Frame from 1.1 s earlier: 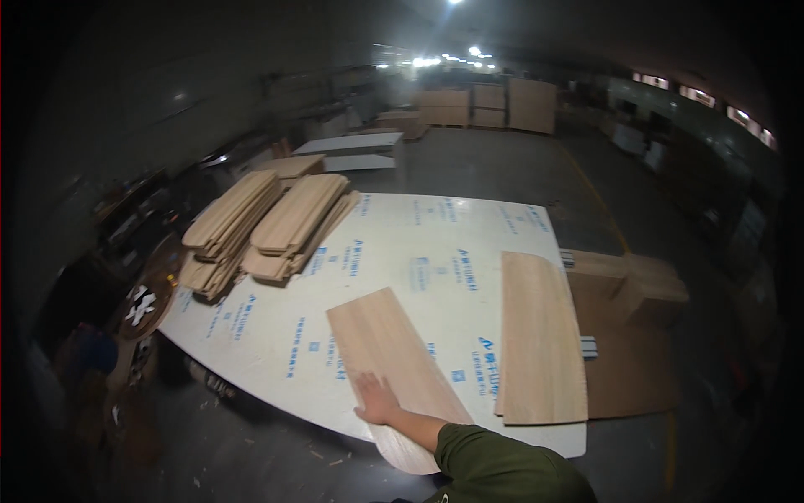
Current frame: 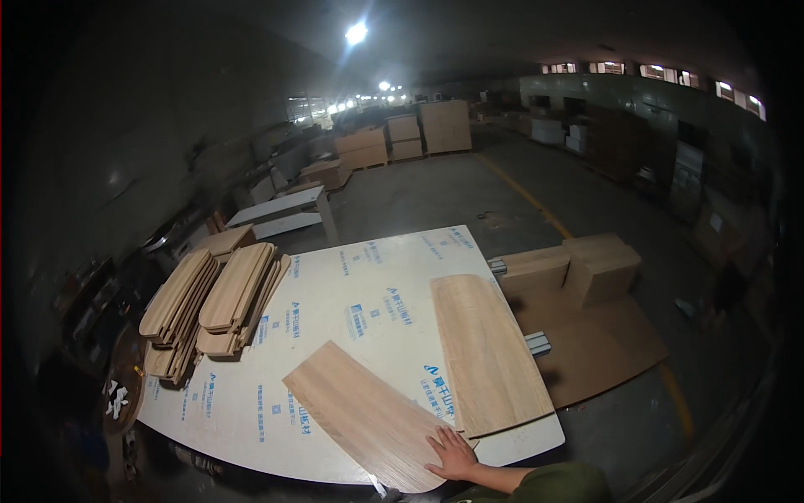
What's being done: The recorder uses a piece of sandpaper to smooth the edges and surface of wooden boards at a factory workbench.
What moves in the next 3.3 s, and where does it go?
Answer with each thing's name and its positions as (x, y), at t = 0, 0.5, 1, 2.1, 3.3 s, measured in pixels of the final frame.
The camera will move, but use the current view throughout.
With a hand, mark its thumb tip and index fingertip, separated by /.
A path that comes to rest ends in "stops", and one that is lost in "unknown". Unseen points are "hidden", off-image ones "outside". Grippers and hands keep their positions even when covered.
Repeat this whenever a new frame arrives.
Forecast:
light wooden board with a rounded end: (367, 419) (353, 426) (330, 458) (322, 450) (315, 452)
left hand: (395, 488)/(399, 491) (363, 500)/(363, 502) (394, 500)/(398, 500) outside (319, 491)/(309, 478)
right hand: (425, 466)/(427, 437) (416, 477)/(415, 448) (391, 464)/(377, 442) (357, 452)/(339, 433) (380, 453)/(365, 428)

